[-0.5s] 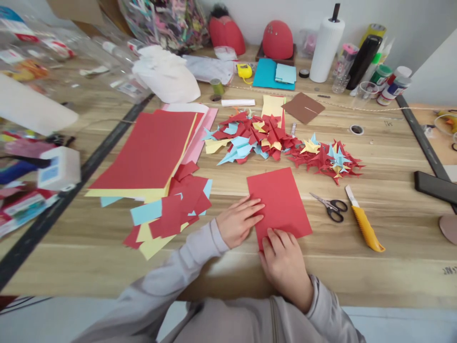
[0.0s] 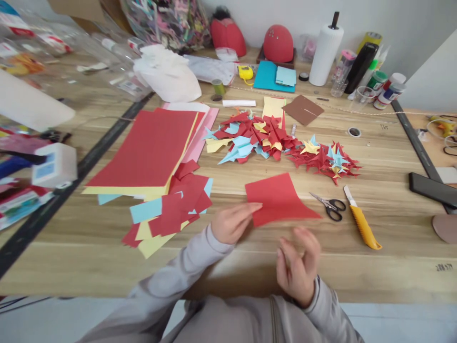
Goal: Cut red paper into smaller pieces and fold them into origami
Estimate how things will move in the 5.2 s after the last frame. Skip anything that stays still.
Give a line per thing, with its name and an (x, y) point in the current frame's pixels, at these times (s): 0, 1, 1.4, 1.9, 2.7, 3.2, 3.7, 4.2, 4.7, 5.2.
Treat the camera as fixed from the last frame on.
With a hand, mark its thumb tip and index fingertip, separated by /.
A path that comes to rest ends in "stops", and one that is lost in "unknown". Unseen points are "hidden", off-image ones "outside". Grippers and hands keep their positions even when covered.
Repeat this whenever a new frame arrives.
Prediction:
folded red paper sheet: (277, 200) (267, 207) (272, 205) stops
left hand: (250, 213)/(260, 211) (254, 212)/(247, 194) (258, 211)/(251, 192) (256, 219)/(252, 205) (262, 210)/(251, 192) (250, 189)/(249, 179) (244, 192)/(251, 180) (246, 186)/(251, 179) stops
right hand: (284, 250)/(279, 241) (272, 238)/(271, 232) (254, 254)/(254, 238) (256, 251)/(255, 239) (256, 252)/(254, 238) (257, 251)/(254, 236) (252, 205)/(248, 193) (250, 202)/(253, 205) (258, 242)/(258, 246) (266, 259)/(259, 256)

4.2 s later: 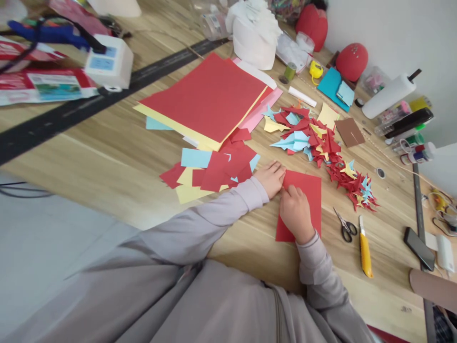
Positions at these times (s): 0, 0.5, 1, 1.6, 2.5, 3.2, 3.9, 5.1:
left hand: (283, 178)/(286, 173) (282, 178)/(285, 173) (281, 179)/(286, 173) (279, 213)/(281, 202) (293, 196)/(286, 172) (291, 183)/(292, 176) (284, 178)/(287, 176) (285, 192)/(295, 190)
right hand: (284, 195)/(282, 197) (281, 233)/(276, 235) (286, 251)/(277, 245) (277, 232)/(277, 219) (274, 233)/(276, 217) (270, 235)/(277, 219) (281, 187)/(283, 180) (282, 222)/(285, 208)

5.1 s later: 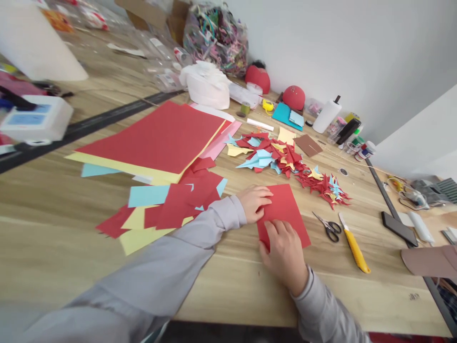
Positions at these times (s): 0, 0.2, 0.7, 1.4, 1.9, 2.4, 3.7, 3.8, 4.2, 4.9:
folded red paper sheet: (280, 215) (282, 214) (282, 212) (274, 208) (288, 201) (279, 204) (252, 189) (252, 193) (267, 174) (264, 200)
left hand: (261, 209)/(271, 204) (267, 215)/(270, 205) (264, 229)/(262, 214) (271, 227)/(271, 224) (247, 193)/(251, 190) (267, 215)/(275, 215) (227, 166)/(224, 162) unknown
right hand: (264, 241)/(264, 225) (269, 241)/(264, 228) (272, 235)/(272, 236) (278, 228)/(273, 228) (302, 218)/(294, 212) (285, 223)/(276, 217) (292, 226)/(280, 208) (284, 239)/(282, 204) (276, 226)/(288, 207) (295, 215)/(296, 207)

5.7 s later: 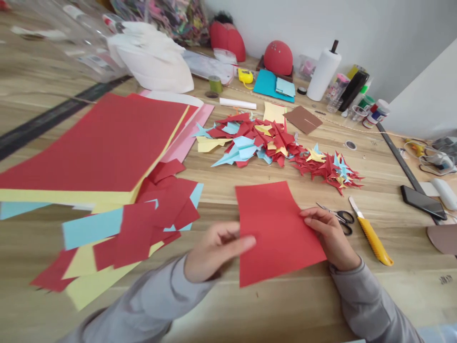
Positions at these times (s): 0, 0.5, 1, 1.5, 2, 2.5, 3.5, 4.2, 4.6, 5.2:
folded red paper sheet: (275, 232) (287, 229) (278, 214) (272, 202) (245, 201) (248, 221) (255, 227) (253, 226) (241, 226) (245, 222)
yellow utility knife: (370, 232) (370, 232) (370, 232) (370, 232) (370, 232) (370, 232) (370, 232) (370, 232) (364, 222) (342, 206)
left hand: (252, 241)/(261, 237) (242, 226)/(264, 222) (240, 221)/(257, 216) (246, 224)/(254, 224) (238, 224)/(256, 222) (268, 243)/(269, 240) (289, 251)/(289, 227) (291, 284)/(292, 265) (291, 271)/(296, 236) (274, 251)/(272, 211)
right hand: (303, 219)/(301, 215) (315, 215)/(312, 213) (314, 218)/(310, 210) (304, 224)/(304, 204) (320, 207)/(310, 197) (298, 227)/(299, 205) (287, 222)/(283, 205) (286, 205)/(288, 187) (363, 228)/(366, 214) (340, 214)/(338, 197)

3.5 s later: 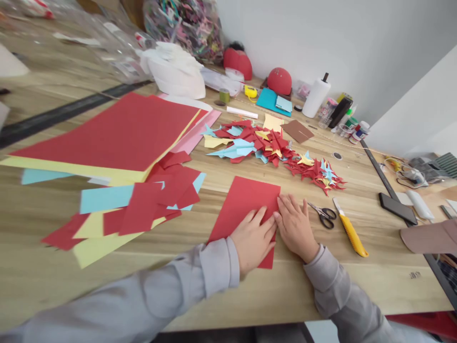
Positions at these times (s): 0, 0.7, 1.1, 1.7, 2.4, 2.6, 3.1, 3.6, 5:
folded red paper sheet: (248, 217) (246, 217) (235, 214) (239, 212) (234, 199) (234, 200) (234, 201) (238, 202) (239, 201)
yellow utility knife: (349, 229) (349, 229) (345, 220) (323, 198) (302, 218) (301, 219) (299, 218) (291, 225) (293, 227)
left hand: (277, 242)/(278, 221) (276, 271)/(278, 254) (277, 257)/(284, 226) (263, 239)/(265, 204) (259, 224)/(255, 192) (259, 221)/(256, 193) (259, 206)/(257, 192) (264, 207)/(265, 187) (263, 207)/(265, 188)
right hand: (277, 213)/(275, 200) (277, 200)/(280, 185) (344, 225)/(347, 214) (322, 206)/(321, 191) (302, 222)/(300, 214) (300, 224)/(299, 216) (296, 221)/(299, 214) (290, 227)/(287, 217) (293, 226)/(290, 219)

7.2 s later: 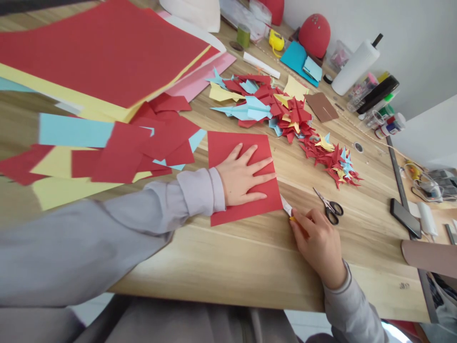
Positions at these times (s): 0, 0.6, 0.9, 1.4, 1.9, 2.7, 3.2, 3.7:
folded red paper sheet: (243, 176) (243, 176) (243, 178) (243, 180) (243, 180) (245, 186) hidden hidden
yellow utility knife: (296, 222) (303, 214) (304, 215) (309, 209) (300, 220) (298, 226) stops
left hand: (264, 195)/(276, 175) (264, 205)/(276, 173) (269, 216)/(280, 178) (270, 206)/(271, 188) (267, 199)/(269, 190) (269, 194)/(280, 179) unknown
right hand: (294, 220)/(292, 211) (302, 215)/(302, 206) (302, 215)/(302, 206) (309, 215)/(304, 202) (301, 223)/(294, 212) (295, 227)/(290, 215) (293, 226)/(289, 214) (292, 227)/(289, 216)

